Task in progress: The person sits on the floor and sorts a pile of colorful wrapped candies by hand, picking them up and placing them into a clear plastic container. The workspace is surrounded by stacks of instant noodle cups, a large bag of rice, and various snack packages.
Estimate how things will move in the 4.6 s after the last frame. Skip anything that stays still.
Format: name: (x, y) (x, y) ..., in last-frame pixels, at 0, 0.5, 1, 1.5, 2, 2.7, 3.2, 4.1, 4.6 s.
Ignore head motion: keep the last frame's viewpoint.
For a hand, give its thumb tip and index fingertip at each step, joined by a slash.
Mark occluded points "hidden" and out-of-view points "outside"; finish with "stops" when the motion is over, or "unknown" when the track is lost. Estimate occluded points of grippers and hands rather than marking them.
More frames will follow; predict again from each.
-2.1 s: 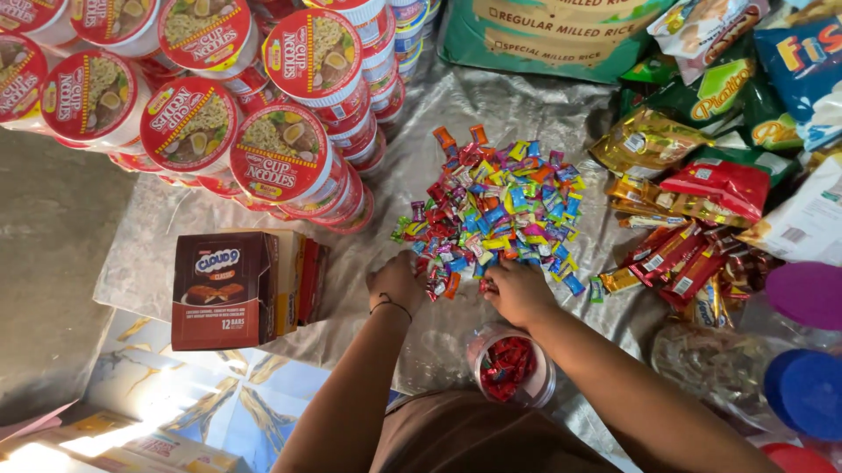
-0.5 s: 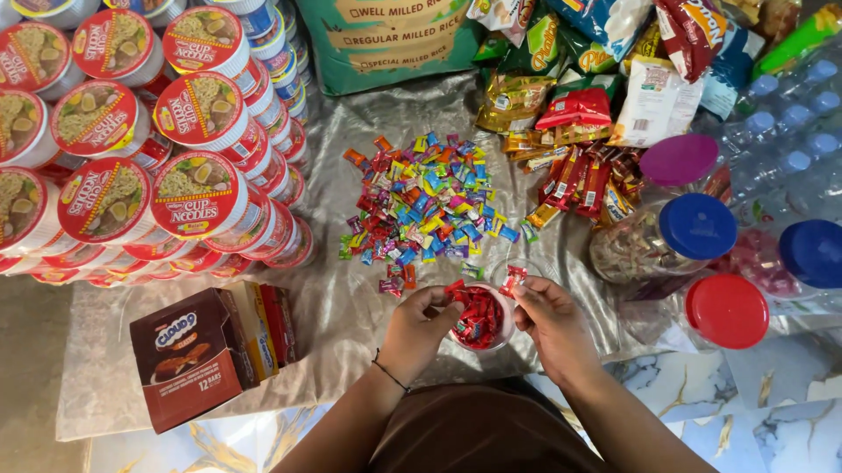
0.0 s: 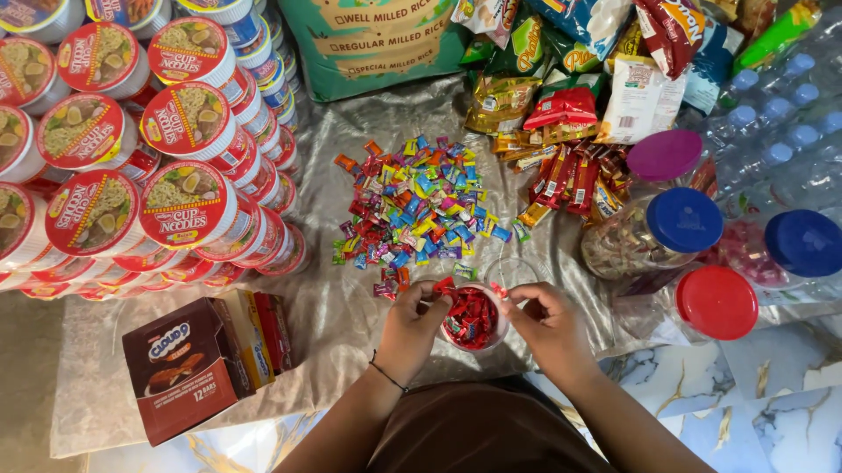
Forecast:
red candy with blue label: hidden hidden hidden hidden hidden hidden hidden (428, 285) (464, 294)
red candy with blue label: hidden hidden hidden hidden hidden hidden hidden (478, 250) (507, 277)
left hand: (448, 299)/(448, 294) (447, 297)/(450, 295) (450, 298)/(453, 297) (477, 323)/(476, 320) (444, 304)/(452, 296) (357, 269)/(351, 264) (362, 270)/(351, 260) (423, 292)/(424, 289) (459, 303)/(459, 295)
right hand: (508, 308)/(512, 302) (514, 307)/(502, 299) (535, 289)/(532, 281) (530, 286)/(526, 278) (522, 275)/(515, 268) (375, 255)/(367, 242) (375, 247)/(357, 243) (495, 259)/(490, 254) (527, 286)/(525, 285)

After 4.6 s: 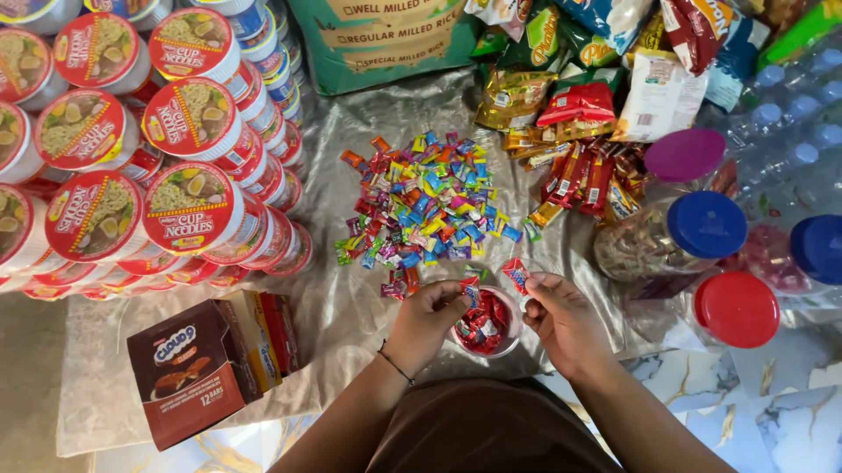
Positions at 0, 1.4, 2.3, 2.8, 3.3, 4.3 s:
left hand: (467, 301)/(467, 292) (456, 301)/(455, 293) (478, 319)/(475, 308) (479, 324)/(487, 313) (388, 281)/(396, 270) (384, 297)/(378, 288)
right hand: (537, 284)/(534, 283) (512, 312)/(507, 306) (556, 277)/(548, 281) (553, 275)/(546, 280) (495, 250)/(485, 250) (399, 261)/(392, 259)

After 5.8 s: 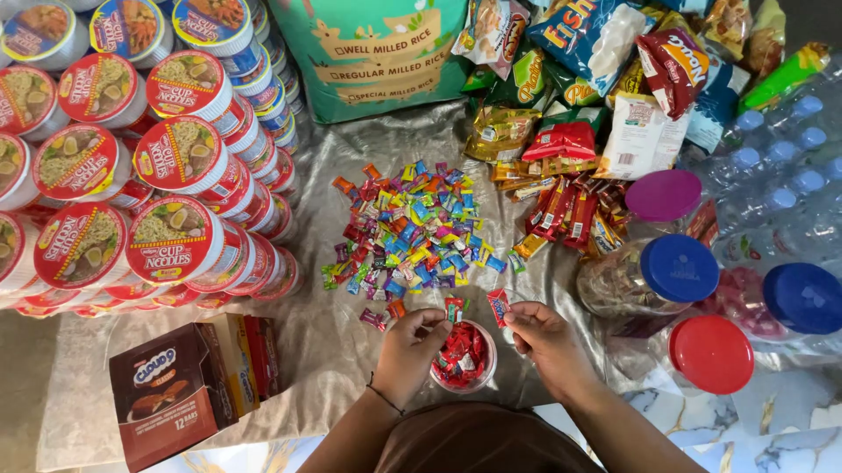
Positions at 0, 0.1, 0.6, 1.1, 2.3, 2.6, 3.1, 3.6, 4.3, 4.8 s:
red and green wrapped candy: (454, 310) (455, 309) (450, 307) (443, 310) (452, 316) (474, 345) (466, 364) stops
red candy with blue label: (499, 306) (497, 306) (474, 327) hidden hidden hidden hidden hidden hidden hidden
red and white wrapped candy: hidden hidden hidden hidden hidden hidden hidden hidden (379, 314) (354, 324)
left hand: (447, 326)/(446, 318) (449, 327)/(448, 321) (441, 326)/(441, 325) (433, 329)/(435, 327) (440, 337)/(436, 331) (458, 359)/(458, 352) (423, 345)/(433, 324) (366, 333)/(364, 318) (385, 319)/(377, 310) (369, 327)/(354, 329)
right hand: (511, 318)/(507, 315) (510, 318)/(507, 316) (488, 339)/(490, 331) (487, 338)/(483, 330) (515, 318)/(511, 314) (524, 329)/(519, 325) (526, 345)/(522, 340) (507, 307)/(503, 302) (371, 273)/(371, 270) (360, 262)/(351, 254)

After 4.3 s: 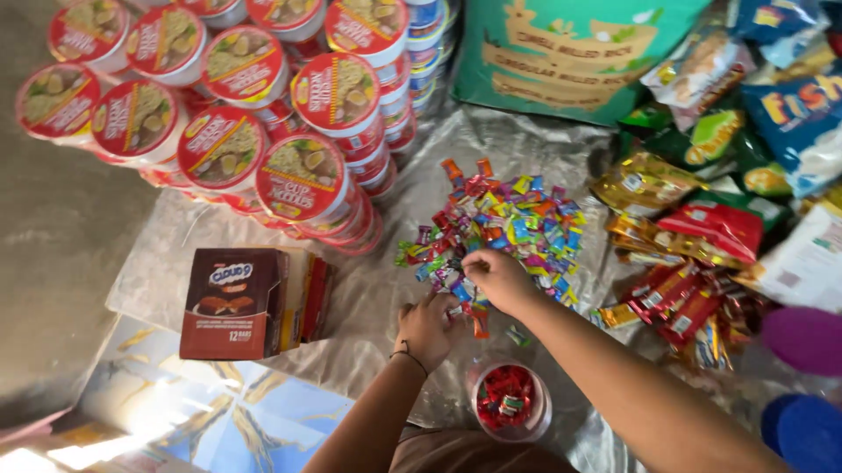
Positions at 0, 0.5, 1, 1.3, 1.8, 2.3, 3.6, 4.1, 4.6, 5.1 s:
red and white wrapped candy: (457, 311) (429, 310) (457, 301) (492, 328) (526, 352) (525, 352) (527, 353) hidden hidden hidden
red wrapped candy: hidden (448, 217) (489, 282) (542, 326) (572, 370) (574, 375) hidden hidden hidden hidden
clear plastic candy container: (510, 399) (510, 399) (510, 399) (510, 399) (510, 399) (510, 399) (510, 399) (510, 399) (523, 386) (510, 375)
left hand: (461, 320)/(456, 306) (443, 320)/(426, 313) (448, 318)/(447, 304) (484, 338)/(490, 332) (517, 365)/(517, 354) (515, 364)/(519, 353) (515, 368)/(515, 354) (533, 409)/(546, 397) (513, 373)/(521, 355) (501, 361)/(507, 342)
right hand: (466, 268)/(465, 264) (456, 250)/(450, 237) (493, 291)/(494, 290) (554, 339)/(548, 330) (582, 389)/(577, 380) (587, 393)/(580, 384) (619, 384)/(607, 377) (621, 388)/(609, 380) (591, 393)/(581, 385) (572, 374)/(562, 367)

